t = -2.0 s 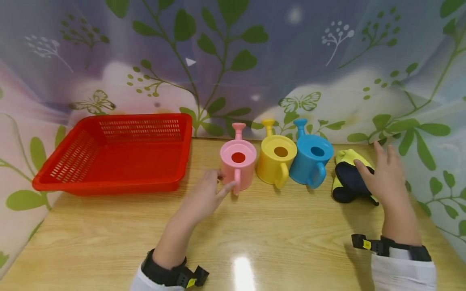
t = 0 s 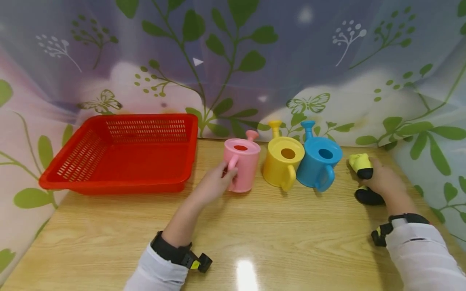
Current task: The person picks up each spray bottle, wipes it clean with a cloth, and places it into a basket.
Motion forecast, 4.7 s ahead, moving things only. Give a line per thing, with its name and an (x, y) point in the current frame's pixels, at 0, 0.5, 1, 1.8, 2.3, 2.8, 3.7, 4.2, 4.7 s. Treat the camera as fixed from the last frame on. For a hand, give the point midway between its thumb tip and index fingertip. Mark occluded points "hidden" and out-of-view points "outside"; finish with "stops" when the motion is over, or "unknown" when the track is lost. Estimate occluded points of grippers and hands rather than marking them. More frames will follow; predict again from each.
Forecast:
pink watering can: (242, 164) (235, 161) (230, 158) (240, 160) (245, 164) (248, 174) (247, 175) (248, 161) (247, 162)
yellow and black cloth: (363, 172) (390, 161) (385, 145) (325, 146) (289, 159) (275, 169) (271, 177) (265, 194) (266, 205)
left hand: (237, 169) (228, 156) (218, 150) (217, 146) (219, 150) (232, 156) (231, 156) (225, 154) (223, 153)
right hand: (361, 168) (386, 151) (379, 133) (321, 134) (282, 158) (273, 171) (268, 178) (259, 194) (262, 206)

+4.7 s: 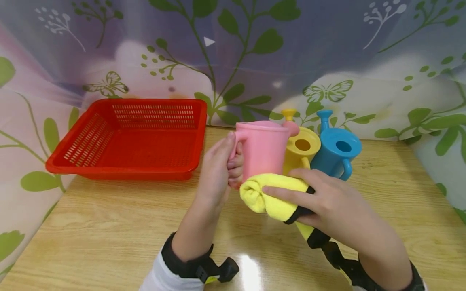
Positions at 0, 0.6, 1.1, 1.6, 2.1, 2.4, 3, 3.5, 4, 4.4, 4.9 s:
yellow and black cloth: (280, 201) (290, 177) (304, 155) (306, 154) (292, 172) (285, 186) (286, 196) (294, 167) (309, 149) (306, 151) (299, 162)
right hand: (277, 203) (283, 175) (296, 151) (298, 152) (284, 172) (286, 185) (282, 192) (287, 167) (303, 146) (300, 149) (294, 163)

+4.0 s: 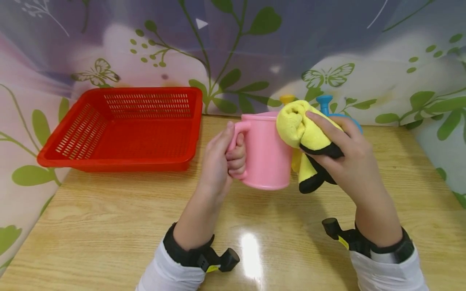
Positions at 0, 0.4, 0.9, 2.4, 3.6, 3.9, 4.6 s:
pink watering can: (265, 150) (263, 148) (255, 144) (257, 144) (257, 143) (254, 141) (253, 139)
yellow and black cloth: (308, 138) (305, 141) (298, 153) (302, 153) (304, 151) (303, 161) (303, 172)
left hand: (235, 134) (231, 133) (224, 131) (224, 131) (221, 129) (218, 129) (216, 129)
right hand: (301, 135) (299, 139) (292, 154) (297, 155) (296, 152) (294, 160) (297, 172)

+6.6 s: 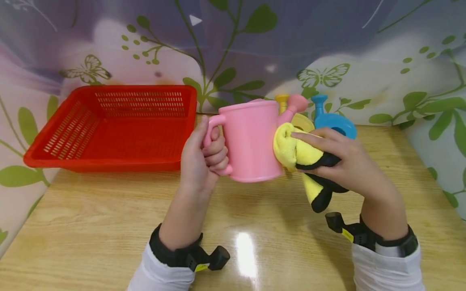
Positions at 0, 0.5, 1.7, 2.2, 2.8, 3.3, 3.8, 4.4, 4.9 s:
pink watering can: (251, 141) (246, 137) (265, 149) (263, 148) (256, 141) (247, 135) (248, 135) (257, 140) (268, 149)
yellow and black cloth: (307, 156) (309, 173) (317, 141) (315, 143) (308, 152) (307, 162) (312, 167) (309, 146) (320, 129)
left hand: (211, 130) (206, 127) (224, 135) (221, 135) (213, 132) (202, 128) (204, 129) (215, 132) (226, 136)
right hand: (294, 153) (299, 171) (307, 132) (305, 132) (296, 145) (295, 161) (299, 166) (297, 140) (314, 122)

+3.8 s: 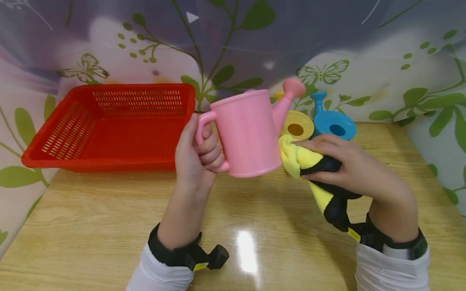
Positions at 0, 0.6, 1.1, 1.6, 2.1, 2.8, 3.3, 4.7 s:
pink watering can: (247, 133) (256, 139) (267, 148) (264, 146) (260, 141) (256, 138) (264, 144) (251, 137)
yellow and black cloth: (311, 165) (308, 144) (319, 127) (312, 135) (308, 142) (308, 148) (313, 129) (346, 120)
left hand: (202, 128) (213, 131) (225, 135) (221, 135) (216, 133) (212, 132) (221, 135) (234, 159)
right hand: (298, 164) (296, 138) (313, 120) (302, 130) (297, 137) (294, 142) (305, 125) (340, 113)

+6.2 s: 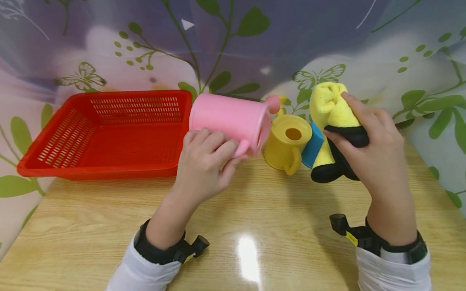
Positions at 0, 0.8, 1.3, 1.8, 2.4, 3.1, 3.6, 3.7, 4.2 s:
pink watering can: (230, 123) (227, 126) (225, 127) (223, 134) (240, 146) (226, 130) (228, 133) (227, 136) (235, 154)
yellow and black cloth: (335, 126) hidden hidden (245, 123) (213, 120) (265, 130) (275, 130) (270, 130) (233, 122)
left hand: (239, 151) (243, 155) (245, 155) (251, 159) (258, 165) (249, 159) (246, 161) (245, 162) (250, 171)

